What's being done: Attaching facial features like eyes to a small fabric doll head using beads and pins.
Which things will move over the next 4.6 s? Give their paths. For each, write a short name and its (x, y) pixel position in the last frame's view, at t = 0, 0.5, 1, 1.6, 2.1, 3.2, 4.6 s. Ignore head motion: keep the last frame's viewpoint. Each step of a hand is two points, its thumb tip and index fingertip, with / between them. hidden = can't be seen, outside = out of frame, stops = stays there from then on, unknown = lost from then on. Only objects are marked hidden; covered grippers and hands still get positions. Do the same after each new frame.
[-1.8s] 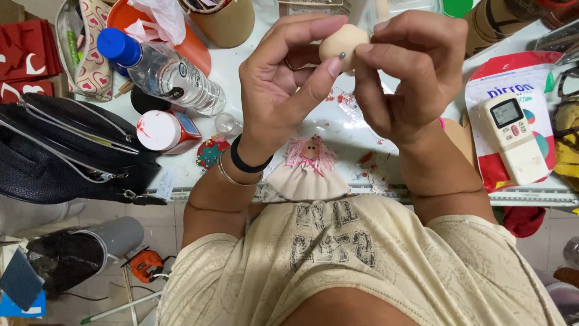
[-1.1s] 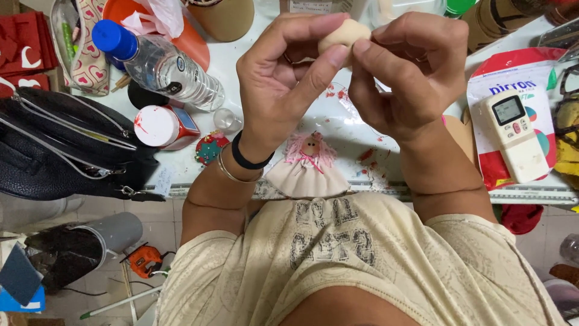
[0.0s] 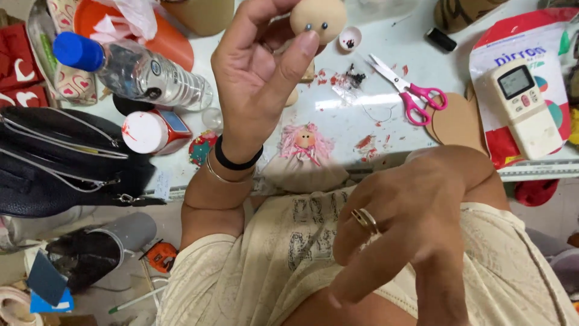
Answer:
beige fabric doll head: (318, 18) (306, 10) (308, 27) (306, 32) (312, 32) (314, 35) (319, 50)
blue-gray ball-head pin: (308, 27) (297, 21) (309, 36) (311, 43) (325, 57) (328, 52) hidden
dark ball-head pin: (324, 25) (313, 16) (318, 24) (323, 33) (326, 32) (328, 34) hidden
left hand: (312, 40)/(298, 4) (313, 36)/outside (324, 50)/(309, 3) (318, 55)/(306, 9) (329, 52)/(309, 10) (331, 54)/(311, 13) (330, 71)/(315, 29)
right hand: outside/(364, 307) (341, 113)/(341, 96) (331, 16)/(330, 16) (323, 39)/(326, 30) (344, 72)/(352, 63) (349, 70)/(357, 62) (332, 71)/(341, 70)

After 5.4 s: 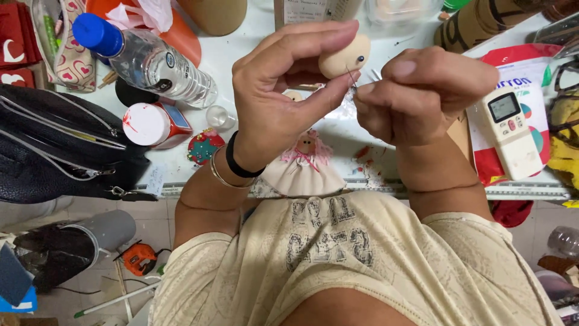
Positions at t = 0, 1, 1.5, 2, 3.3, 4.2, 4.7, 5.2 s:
beige fabric doll head: (346, 56) (340, 40) (342, 44) (344, 46) (343, 49) (348, 43) (345, 45) (347, 53)
blue-gray ball-head pin: (353, 81) hidden hidden hidden (343, 57) (348, 50) (344, 53) hidden
dark ball-head pin: (360, 59) (360, 59) (360, 59) (361, 60) (357, 55) (362, 46) (358, 51) hidden
left hand: (359, 76)/(349, 36) (339, 59)/(344, 25) (341, 57)/(342, 22) (341, 57)/(344, 30) (343, 68)/(343, 20) (342, 62)/(344, 17) (338, 60)/(342, 22) (343, 66)/(345, 36)
right hand: (369, 72)/(377, 82) (360, 42)/(363, 41) (384, 80)/(391, 72) (382, 81)/(391, 74) (363, 52)/(373, 57) (374, 44)/(378, 37) (372, 51)/(372, 42) (367, 54)/(376, 29)

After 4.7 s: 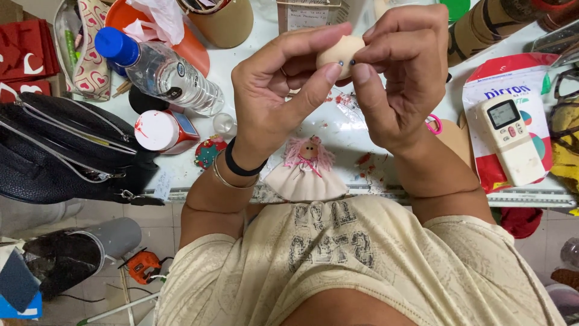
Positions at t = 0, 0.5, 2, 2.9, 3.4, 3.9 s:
beige fabric doll head: (341, 56) (343, 63) (341, 49) (337, 44) (339, 45) (339, 49)
blue-gray ball-head pin: (340, 63) hidden (337, 57) (336, 51) (338, 52) (340, 56)
left hand: (335, 70)/(338, 36) (340, 75)/(341, 48) (330, 60)/(330, 21) (335, 61)/(329, 27) (339, 64)/(333, 28) (342, 68)/(332, 33)
right hand: (365, 61)/(366, 53) (361, 64)/(370, 41) (328, 60)/(354, 23) (375, 69)/(381, 64) (377, 67)/(383, 62) (362, 57)/(358, 53)

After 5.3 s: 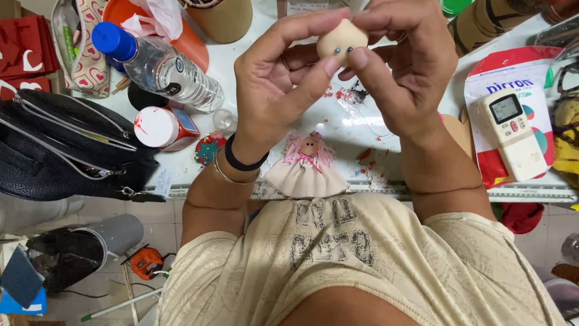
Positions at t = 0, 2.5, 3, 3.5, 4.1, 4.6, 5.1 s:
beige fabric doll head: (342, 42) (349, 142) (339, 139) stops
blue-gray ball-head pin: (337, 51) hidden (338, 142) stops
dark ball-head pin: (349, 49) hidden (341, 144) stops
needle with black thread: hidden hidden hidden hidden (350, 115) (347, 130) (345, 134)
left hand: (334, 60)/(336, 21) (342, 142)/(348, 137) (325, 130)/(327, 124) (330, 121)/(336, 113) (341, 125)/(354, 129) (336, 139)/(343, 154) (336, 122)/(339, 127)

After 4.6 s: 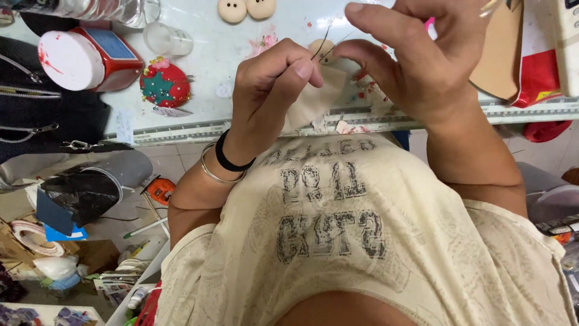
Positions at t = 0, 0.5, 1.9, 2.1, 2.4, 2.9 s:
needle with black thread: (321, 45) (323, 51) (336, 35) (336, 43) (337, 50) (324, 56)
left hand: (303, 63)/(319, 85) (305, 33)/(312, 40) (316, 21)/(316, 14) (311, 22)/(320, 20) (297, 21)/(289, 47) (267, 47)/(264, 61)
right hand: (338, 41)/(363, 10) (334, 70)/(342, 59) (329, 32)/(352, 47) (328, 43)/(351, 55) (337, 54)/(358, 63) (339, 61)/(357, 67)

